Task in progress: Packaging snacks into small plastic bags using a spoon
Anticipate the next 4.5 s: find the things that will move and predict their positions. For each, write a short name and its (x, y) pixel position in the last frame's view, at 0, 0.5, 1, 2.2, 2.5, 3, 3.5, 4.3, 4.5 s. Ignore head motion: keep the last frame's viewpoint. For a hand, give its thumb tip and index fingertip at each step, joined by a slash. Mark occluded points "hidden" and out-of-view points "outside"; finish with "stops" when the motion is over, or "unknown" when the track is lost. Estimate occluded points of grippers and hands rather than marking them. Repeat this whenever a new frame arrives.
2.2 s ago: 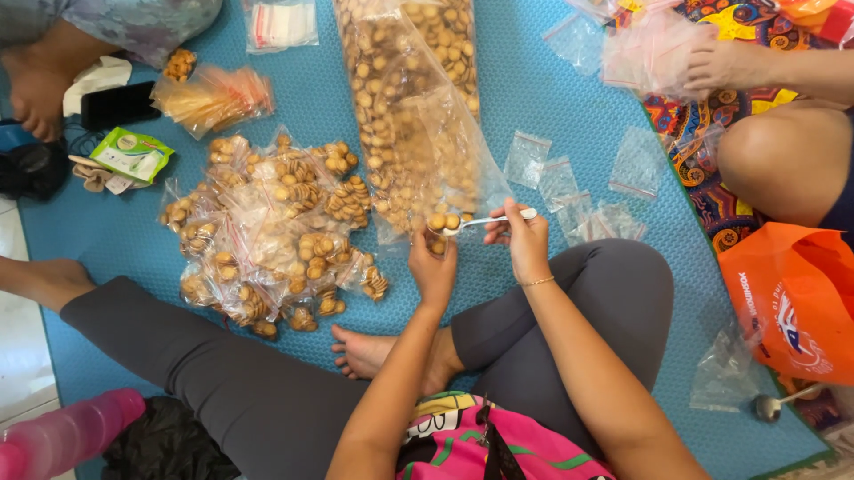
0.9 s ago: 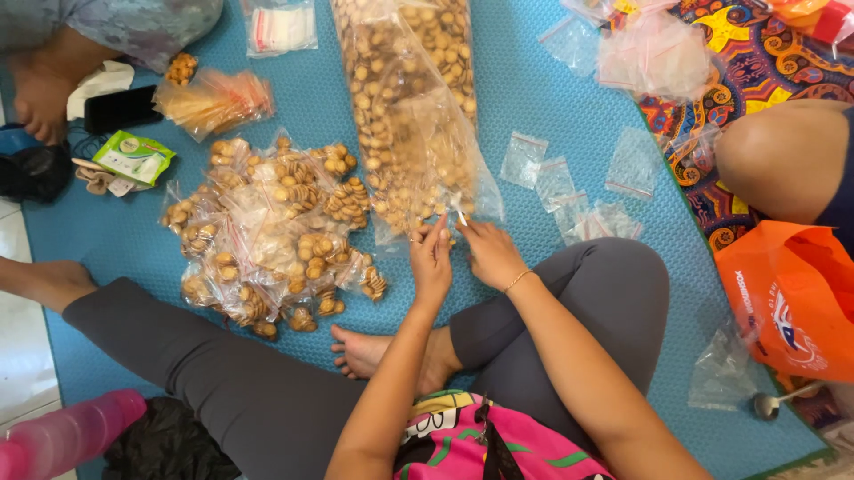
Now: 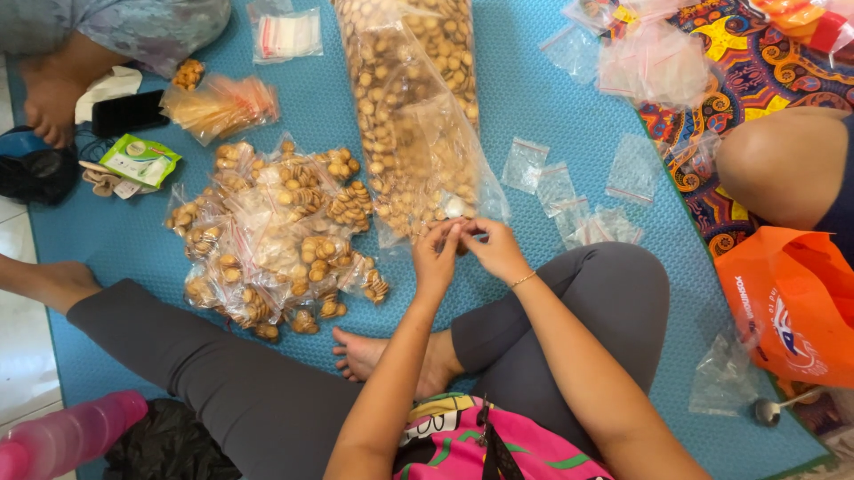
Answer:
small clear zip bag: (458, 240) (468, 243) (467, 243) (319, 262) (316, 264) (312, 265) hidden hidden hidden
small clear zip bag: (524, 164) (524, 164) (524, 164) (524, 164) (522, 161) (527, 160) (443, 224) (443, 258) (448, 262)
left hand: (457, 225)/(459, 217) (458, 226)/(459, 220) (451, 226)/(455, 224) (332, 260)/(319, 257) (333, 254)/(313, 251) (324, 254)/(309, 249) (447, 226)/(458, 227) (446, 254)/(449, 242) (451, 265)/(451, 250)
right hand: (457, 235)/(455, 233) (461, 222)/(463, 216) (464, 219)/(467, 217) (495, 220)/(497, 228) (518, 185)/(518, 166) (504, 193)/(514, 169) (450, 274)/(442, 259) (463, 264)/(446, 256) (464, 273)/(453, 271)

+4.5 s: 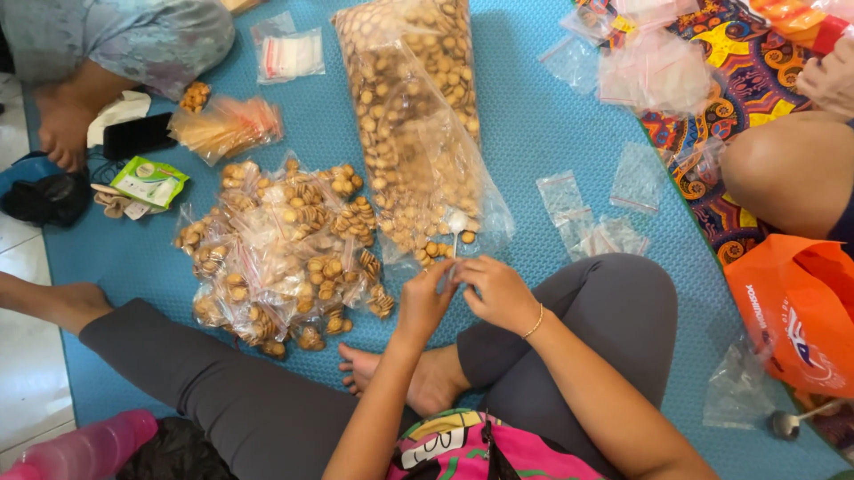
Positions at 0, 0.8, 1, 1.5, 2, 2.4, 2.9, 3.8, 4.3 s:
metal spoon: (456, 236) (456, 236) (456, 236) (449, 238) (452, 237) (453, 246) (474, 243) (458, 243) (443, 229)
small clear zip bag: (451, 277) (457, 279) (442, 277) (442, 272) (435, 266) (437, 267) stops
left hand: (455, 279)/(454, 265) (471, 285)/(470, 266) (456, 275)/(451, 262) (459, 265)/(451, 253) (452, 260)/(443, 246) (456, 259)/(447, 247) (458, 262)/(450, 247) (458, 259)/(450, 249) (458, 267)/(453, 253)
right hand: (468, 287)/(456, 286) (482, 276)/(467, 279) (481, 265)/(468, 260) (453, 274)/(448, 265) (456, 274)/(457, 269) (467, 251)/(464, 249) (492, 231)/(494, 233) (491, 237)/(485, 237) (458, 240)/(453, 236)

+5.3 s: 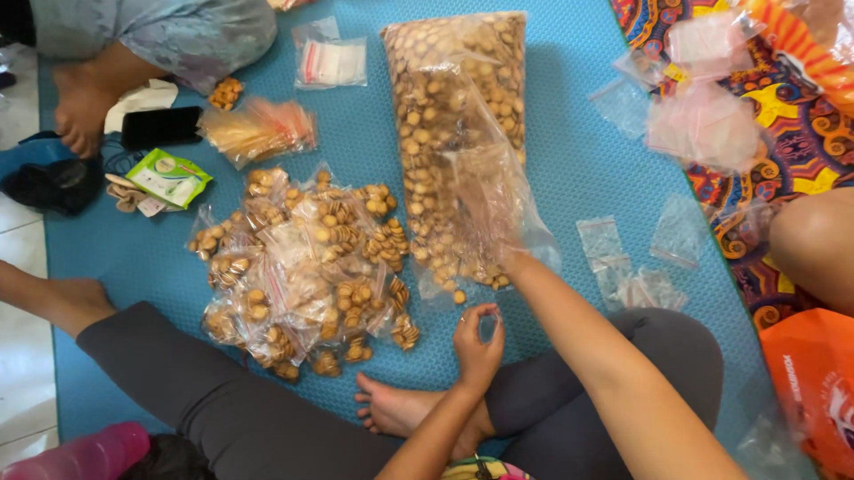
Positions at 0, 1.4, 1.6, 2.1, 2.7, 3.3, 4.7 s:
small clear zip bag: (486, 327) (484, 329) (484, 326) (479, 312) (483, 297) (485, 290) (475, 286)
left hand: (497, 318)/(495, 309) (491, 321)/(493, 312) (492, 318)/(493, 310) (490, 303)/(486, 295) (497, 285)/(490, 277) (506, 282)/(487, 270) (487, 280)/(476, 271)
right hand: (462, 195)/(456, 183) (528, 284)/(519, 276) (552, 275)/(543, 273) (555, 265)/(539, 269) (557, 265)/(538, 266) (580, 271)/(559, 279) (563, 263)/(547, 267)

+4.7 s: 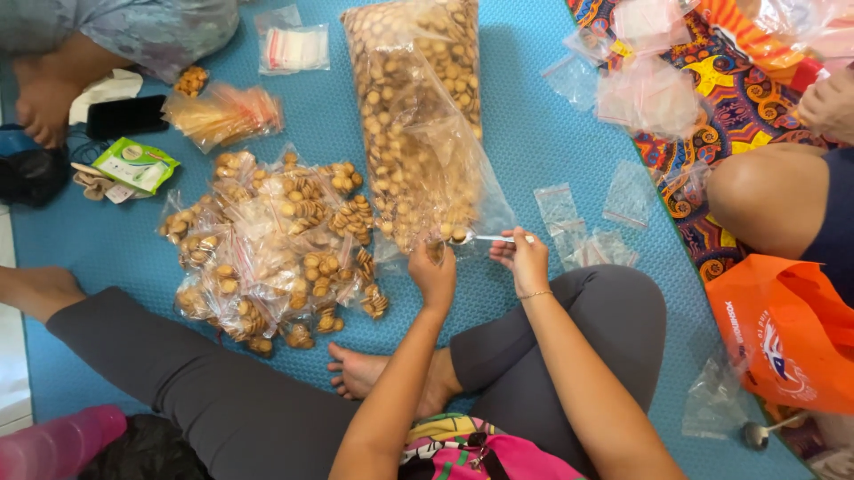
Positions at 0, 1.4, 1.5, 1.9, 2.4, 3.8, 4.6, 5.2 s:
left hand: (446, 245)/(435, 237) (452, 243)/(436, 237) (452, 243)/(438, 242) (449, 243)/(434, 239) (454, 244)/(436, 232) (449, 246)/(437, 259) (455, 247)/(440, 244) (455, 248)/(443, 242)
right hand: (518, 228)/(504, 233) (507, 222)/(500, 231) (510, 222)/(498, 231) (516, 226)/(500, 231) (537, 220)/(520, 232) (498, 228)/(483, 237) (530, 226)/(513, 240) (512, 226)/(502, 236)

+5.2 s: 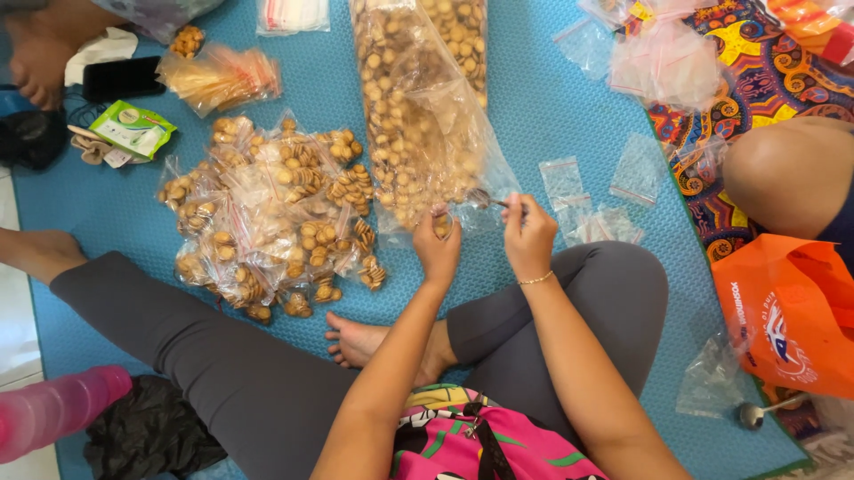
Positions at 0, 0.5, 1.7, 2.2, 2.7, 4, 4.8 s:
metal spoon: (495, 201) (485, 208) (475, 215) (487, 199) (461, 202) (441, 199) (441, 199)
small clear zip bag: (442, 224) (438, 222) (444, 220) (449, 222) (450, 228) (467, 218) (410, 248)
left hand: (457, 218)/(445, 212) (453, 219)/(440, 221) (455, 220)/(441, 203) (455, 216)/(447, 200) (446, 210)/(450, 201) (466, 207)/(468, 206) (399, 241)/(408, 240)
right hand: (516, 196)/(505, 206) (500, 200)/(486, 202) (505, 208)/(491, 218) (511, 195)/(498, 201) (474, 226)/(471, 212) (473, 201)/(472, 203) (476, 205)/(477, 212)

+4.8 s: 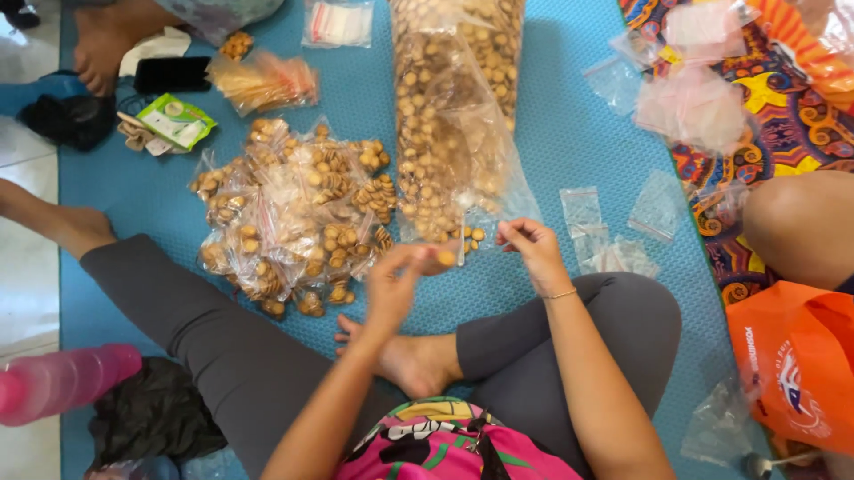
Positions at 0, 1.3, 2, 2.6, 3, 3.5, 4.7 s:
metal spoon: (463, 235) (463, 235) (463, 235) (463, 235) (463, 235) (463, 235) (473, 211)
small clear zip bag: (435, 259) (273, 260) (297, 259) hidden hidden hidden hidden
small clear zip bag: (582, 212) (581, 209) (587, 187) (477, 237) (471, 250) (475, 257) (457, 263)
left hand: (425, 251)/(434, 251) (284, 243)/(279, 234) (313, 246)/(308, 236) (469, 234)/(476, 233) (477, 252)/(471, 250) (477, 252)/(473, 246) (472, 261)/(467, 242)
right hand: (500, 225)/(500, 231) (580, 203)/(606, 191) (593, 190)/(618, 168) (489, 243)/(493, 219) (480, 247)/(475, 242) (487, 264)/(474, 257) (468, 258)/(460, 233)

